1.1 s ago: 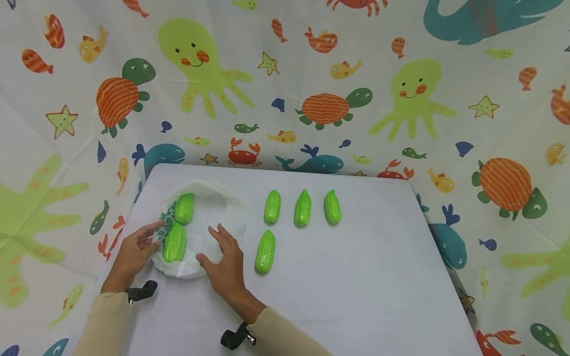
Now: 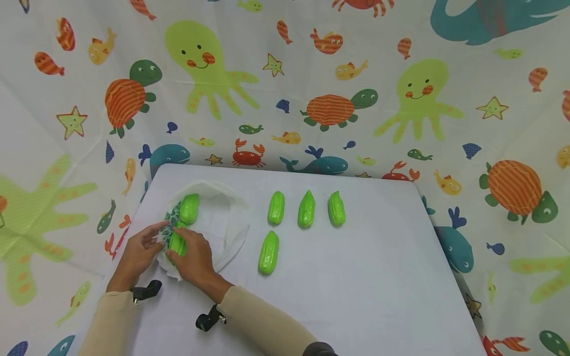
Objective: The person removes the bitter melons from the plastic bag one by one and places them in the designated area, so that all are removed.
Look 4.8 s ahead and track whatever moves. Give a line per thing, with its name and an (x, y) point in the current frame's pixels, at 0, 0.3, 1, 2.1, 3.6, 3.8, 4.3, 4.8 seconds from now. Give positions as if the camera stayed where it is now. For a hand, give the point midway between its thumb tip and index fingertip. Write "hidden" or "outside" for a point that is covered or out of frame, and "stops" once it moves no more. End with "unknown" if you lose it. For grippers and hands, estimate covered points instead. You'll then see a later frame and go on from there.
green bitter melon: (178, 242) (181, 241) (187, 238) (231, 231) (298, 250) (303, 252) stops
right hand: (163, 240) (168, 241) (179, 239) (223, 234) (293, 251) (297, 253) (298, 254) (302, 254)

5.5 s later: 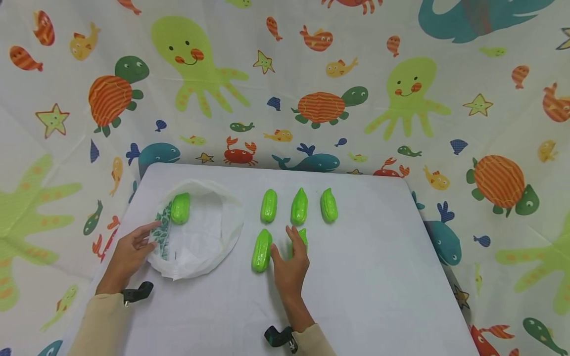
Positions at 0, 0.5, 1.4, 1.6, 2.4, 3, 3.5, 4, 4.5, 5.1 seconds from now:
green bitter melon: (181, 208) (181, 208) (181, 208) (181, 208) (179, 209) (179, 207) (180, 207) (185, 211) (190, 219) (236, 222)
right hand: (274, 237) (242, 232) (188, 220) (183, 216) (173, 210) (167, 208) (169, 207) (174, 215) (181, 224) (225, 228)

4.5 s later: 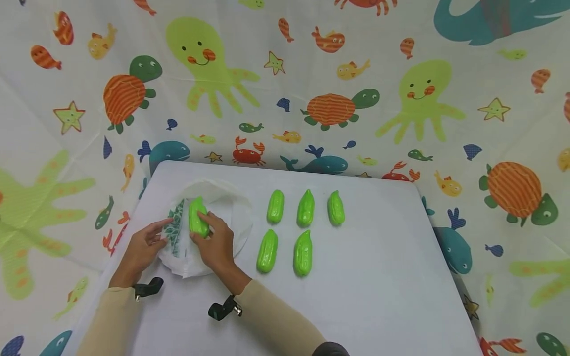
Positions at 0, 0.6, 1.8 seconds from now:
green bitter melon: (198, 218) (243, 221) (338, 247)
right hand: (189, 222) (232, 227) (332, 251)

